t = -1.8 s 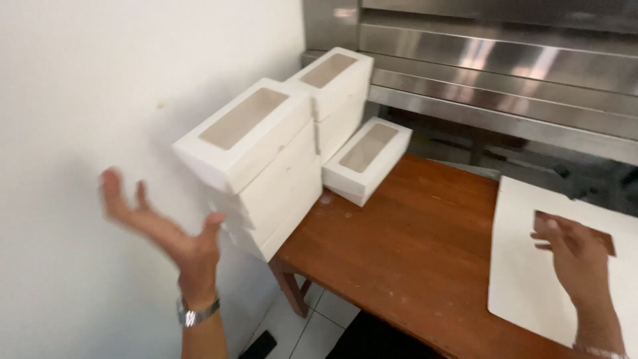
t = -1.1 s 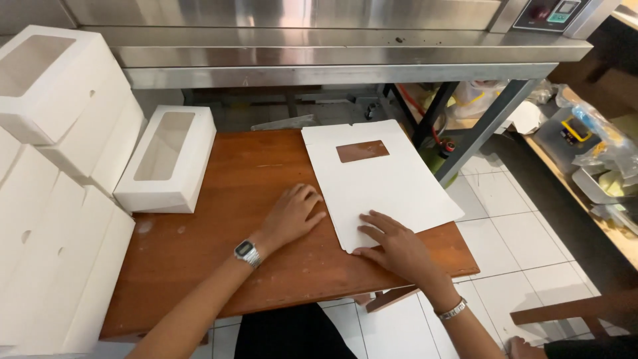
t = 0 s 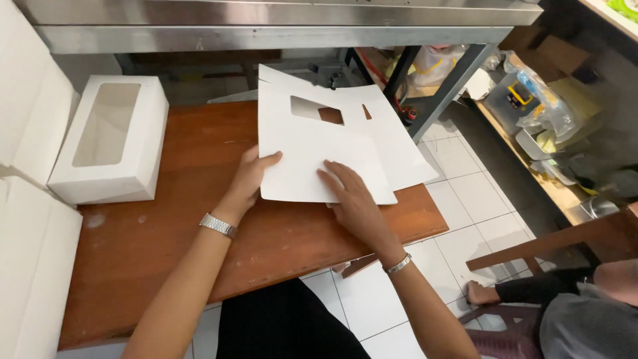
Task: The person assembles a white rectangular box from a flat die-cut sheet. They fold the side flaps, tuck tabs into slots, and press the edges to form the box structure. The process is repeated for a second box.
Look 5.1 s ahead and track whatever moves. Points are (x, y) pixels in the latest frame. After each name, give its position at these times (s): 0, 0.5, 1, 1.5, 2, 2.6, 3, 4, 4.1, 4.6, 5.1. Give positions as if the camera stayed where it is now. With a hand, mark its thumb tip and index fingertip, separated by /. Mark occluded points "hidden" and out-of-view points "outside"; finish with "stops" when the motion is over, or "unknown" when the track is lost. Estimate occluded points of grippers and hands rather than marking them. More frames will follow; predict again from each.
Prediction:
white die-cut box sheet with window: (317, 145) (298, 162) (273, 185) (272, 200) (269, 191) (267, 190) (271, 207) (278, 217) (274, 210) (276, 198) (275, 191)
left hand: (288, 149)/(286, 147) (244, 161)/(240, 140) (314, 189)/(309, 201) (268, 270)/(282, 250) (272, 261)/(272, 248) (269, 256)/(259, 236) (264, 318)/(260, 278) (268, 245)/(282, 252) (251, 216)/(276, 238) (205, 173)/(228, 171) (261, 213)/(267, 189)
right hand: (335, 198)/(318, 175) (327, 223)/(316, 218) (318, 248)/(304, 245) (323, 258)/(302, 251) (313, 251)/(307, 250) (303, 244)/(305, 218) (326, 292)/(303, 270) (333, 274)/(286, 268) (316, 253)/(285, 256) (297, 208)/(269, 185) (276, 222)/(266, 190)

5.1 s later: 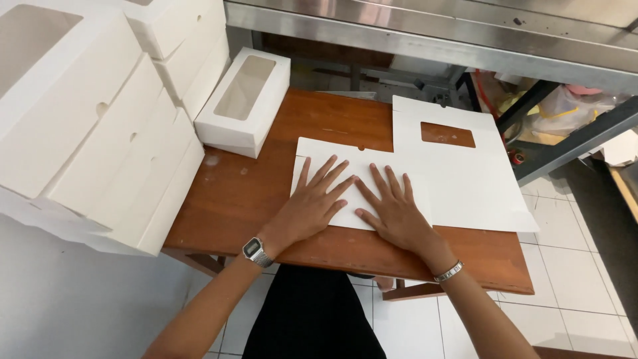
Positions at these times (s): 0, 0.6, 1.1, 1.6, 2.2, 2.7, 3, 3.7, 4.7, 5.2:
white die-cut box sheet with window: (359, 185) (363, 199) (361, 214) (358, 213) (357, 196) (356, 210) (358, 208) (357, 228) (369, 189) (367, 196)
left hand: (345, 199)/(356, 180) (347, 215)/(332, 146) (304, 271)/(315, 242) (328, 263)/(336, 239) (326, 213)/(330, 169) (309, 271)/(323, 252) (315, 275)/(318, 257) (353, 328)/(337, 254) (361, 281)/(373, 249) (335, 261)/(345, 246)
right hand: (354, 213)/(353, 181) (369, 223)/(379, 160) (391, 274)/(367, 255) (386, 274)/(364, 237) (368, 230)/(370, 165) (399, 288)/(388, 262) (382, 278)/(370, 260) (416, 204)/(418, 183) (379, 292)/(389, 260) (386, 275)/(374, 258)

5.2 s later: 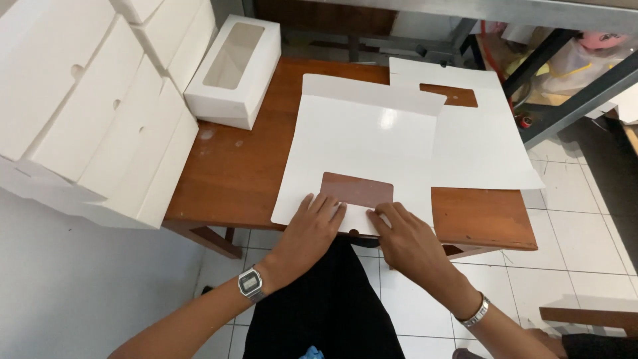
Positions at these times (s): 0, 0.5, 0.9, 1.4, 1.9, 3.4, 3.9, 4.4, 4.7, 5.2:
white die-cut box sheet with window: (363, 155) (364, 140) (363, 151) (363, 157) (363, 155) (360, 142) (363, 142) (358, 157) (351, 195) (348, 182)
left hand: (333, 220)/(343, 206) (337, 200)/(345, 197) (330, 216)/(347, 207) (319, 226)/(332, 216) (308, 224)/(327, 220) (338, 207)/(340, 199) (345, 197)/(340, 182) (326, 241)/(328, 222) (331, 273)/(339, 243) (344, 198)/(356, 202)
right hand: (385, 232)/(373, 216) (381, 216)/(367, 205) (386, 235)/(364, 211) (389, 239)/(377, 225) (406, 240)/(380, 223) (381, 205)/(372, 202) (372, 201)/(374, 177) (383, 252)/(375, 217) (416, 267)/(375, 243) (401, 239)/(370, 218)

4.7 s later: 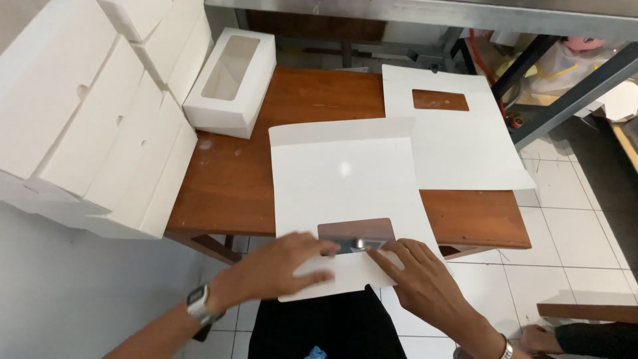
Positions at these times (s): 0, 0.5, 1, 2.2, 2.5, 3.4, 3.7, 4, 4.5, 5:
white die-cut box sheet with window: (349, 202) (345, 190) (348, 164) (357, 162) (351, 166) (346, 169) (345, 168) (347, 167) (345, 171) (348, 178)
left hand: (332, 279)/(339, 250) (342, 205)/(354, 209) (323, 179)/(327, 195) (319, 195)/(293, 164) (318, 196)/(276, 169) (313, 206)/(289, 152) (317, 220)/(340, 216) (333, 234)/(344, 211) (350, 237)/(353, 204) (296, 220)/(248, 168)
right hand: (414, 271)/(373, 249) (399, 244)/(369, 224) (383, 163)/(448, 116) (392, 199)/(406, 182) (387, 201)/(416, 174) (386, 205)/(439, 155) (386, 210)/(377, 191) (357, 234)/(363, 207) (356, 238)/(363, 205) (421, 205)/(473, 169)

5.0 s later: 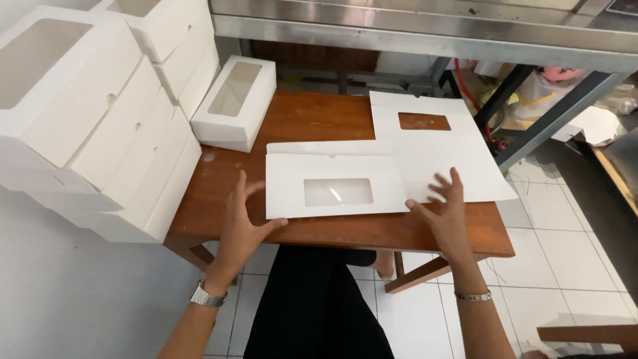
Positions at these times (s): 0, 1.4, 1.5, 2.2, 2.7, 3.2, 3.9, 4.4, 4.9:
white die-cut box sheet with window: (335, 179) (338, 163) (340, 156) (335, 175) (325, 178) stops
left hand: (287, 217)/(243, 170) (301, 163)/(290, 177) (297, 171)/(294, 172) (348, 224)/(362, 198) (383, 229)/(376, 227) (373, 240)/(378, 230) (385, 243)/(385, 222) (377, 248)/(381, 226) (346, 244)/(345, 231)
right hand: (402, 204)/(449, 172) (394, 179)/(398, 183) (394, 182)/(398, 179) (393, 234)/(393, 213) (393, 225)/(387, 226) (391, 232)/(383, 222) (385, 214)/(391, 196) (395, 220)/(401, 197) (378, 260)/(385, 245)

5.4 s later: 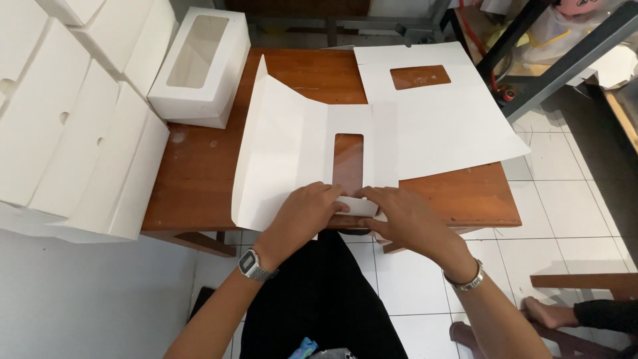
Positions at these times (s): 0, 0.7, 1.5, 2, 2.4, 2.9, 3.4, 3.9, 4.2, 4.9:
white die-cut box sheet with window: (315, 160) (315, 157) (309, 161) (322, 150) (323, 161) (327, 142) (335, 133) stops
left hand: (345, 208)/(344, 197) (335, 209)/(329, 202) (301, 241)/(301, 210) (306, 220)/(307, 212) (308, 240)/(310, 226) (309, 207)/(317, 203) (308, 192)/(321, 194) (313, 199)/(320, 197) (330, 193)/(329, 173) (334, 177)/(325, 153)
right hand: (364, 222)/(362, 201) (362, 215)/(366, 183) (363, 227)/(351, 219) (334, 216)/(328, 206) (324, 233)/(313, 218) (337, 209)/(323, 200) (337, 202)/(329, 190) (343, 196)/(335, 181) (349, 186)/(342, 180) (344, 185)/(352, 151)

